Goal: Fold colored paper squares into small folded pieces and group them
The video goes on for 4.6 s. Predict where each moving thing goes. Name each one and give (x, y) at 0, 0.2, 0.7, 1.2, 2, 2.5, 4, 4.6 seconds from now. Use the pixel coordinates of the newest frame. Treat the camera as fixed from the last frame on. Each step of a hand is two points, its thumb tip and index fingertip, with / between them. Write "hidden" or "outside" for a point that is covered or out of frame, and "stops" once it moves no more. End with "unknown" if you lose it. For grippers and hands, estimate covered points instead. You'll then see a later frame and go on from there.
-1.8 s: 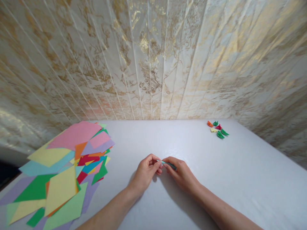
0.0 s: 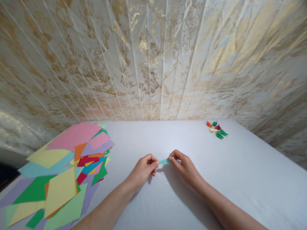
light blue folded paper: (165, 162) (165, 159) (167, 161) (160, 171) (166, 163) (166, 164) (162, 168) (162, 170)
left hand: (161, 163)/(157, 166) (159, 161)/(157, 164) (164, 167)/(161, 170) (158, 171)/(155, 177) (152, 173)/(156, 176) (152, 181)/(157, 182) (160, 189)/(161, 171) (156, 191)/(159, 177)
right hand: (170, 157)/(171, 162) (173, 152)/(173, 160) (170, 154)/(173, 160) (165, 170)/(161, 172) (166, 174)/(158, 174) (166, 178)/(159, 175) (169, 177)/(163, 165) (168, 175)/(163, 162)

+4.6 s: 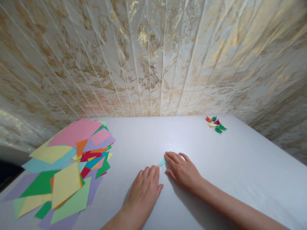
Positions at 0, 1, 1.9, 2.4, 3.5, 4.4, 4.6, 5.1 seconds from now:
light blue folded paper: (163, 163) (162, 150) (170, 156) (173, 158) (171, 154) (165, 150) (176, 142) (227, 134)
left hand: (158, 183)/(160, 169) (158, 156)/(157, 159) (161, 160)/(165, 158) (162, 161)/(168, 160) (160, 157)/(161, 157) (156, 153)/(155, 148) (156, 153)/(157, 149) (158, 154)/(160, 152)
right hand: (168, 168)/(164, 156) (172, 154)/(171, 156) (168, 159)/(169, 165) (169, 160)/(172, 167) (168, 159)/(166, 160) (174, 155)/(174, 158) (181, 147)/(182, 150) (231, 139)/(232, 141)

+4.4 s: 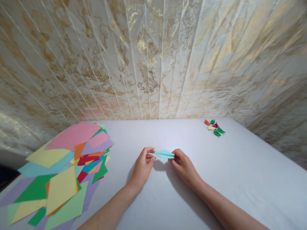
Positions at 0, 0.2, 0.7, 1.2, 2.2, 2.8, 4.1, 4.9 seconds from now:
light blue folded paper: (164, 154) (174, 146) (225, 138) (231, 138) (229, 137) (228, 138) (221, 134) (221, 134)
left hand: (154, 157)/(154, 151) (155, 157)/(155, 153) (156, 158)/(158, 156) (157, 158)/(158, 157) (158, 158)/(159, 158) (158, 158)/(159, 159) stops
right hand: (172, 159)/(173, 162) (180, 151)/(181, 154) (230, 143)/(231, 145) (235, 143)/(235, 144) (235, 143)/(234, 140) (234, 142)/(233, 143) (232, 140)/(229, 139) (217, 136)/(214, 136)

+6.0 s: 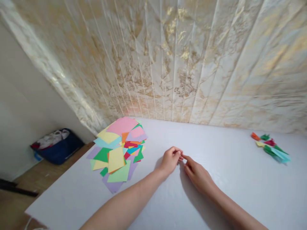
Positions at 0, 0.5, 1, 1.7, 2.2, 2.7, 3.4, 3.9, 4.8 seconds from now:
pale yellow paper square: (116, 159) (116, 159) (116, 159) (117, 159) (117, 160) (117, 161) (187, 161) (185, 154) (188, 158)
left hand: (182, 151)/(183, 153) (152, 169)/(156, 170) (134, 138)/(135, 133) (115, 157)/(115, 150) (115, 155)/(114, 152) (116, 155)/(115, 152) (186, 151)/(181, 145) (182, 150)/(180, 146) (185, 152)/(188, 155)
right hand: (187, 164)/(181, 157) (186, 168)/(181, 164) (186, 167)/(180, 166) (186, 168)/(180, 167) (186, 168)/(180, 167) (187, 168)/(180, 168) (194, 162)/(185, 152) (190, 160)/(190, 163) (191, 158)/(196, 165)

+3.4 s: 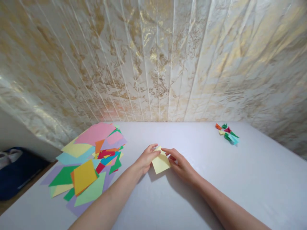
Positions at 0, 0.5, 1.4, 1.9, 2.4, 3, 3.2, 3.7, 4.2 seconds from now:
pale yellow paper square: (161, 161) (159, 155) (162, 158) (163, 158) (163, 157) (166, 158) (167, 156) (169, 154) (169, 153)
left hand: (163, 150)/(159, 145) (159, 151)/(157, 147) (162, 152)/(165, 154) (162, 154)/(166, 154) (162, 153)/(166, 155) (165, 156)/(166, 158) (165, 157)/(166, 159) (164, 154)/(167, 151) (163, 155)/(166, 150)
right hand: (170, 161)/(161, 153) (166, 159)/(167, 162) (168, 156)/(172, 162) (168, 155)/(172, 162) (168, 155)/(172, 162) (169, 153)/(171, 157) (170, 152)/(171, 156) (172, 148)/(174, 154) (173, 148)/(174, 153)

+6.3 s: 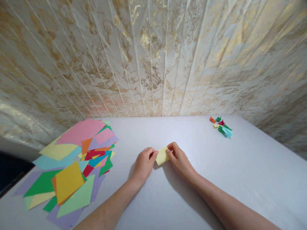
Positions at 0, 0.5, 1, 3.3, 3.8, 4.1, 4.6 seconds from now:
pale yellow paper square: (162, 156) (160, 155) (160, 157) (160, 158) (160, 153) (163, 158) (170, 159)
left hand: (156, 151)/(156, 159) (154, 153)/(154, 157) (153, 153)/(152, 157) (152, 153)/(153, 159) (152, 149)/(151, 157) (158, 150)/(154, 159) (168, 164)/(170, 161)
right hand: (168, 149)/(167, 151) (159, 170)/(153, 164) (158, 183)/(158, 165) unknown

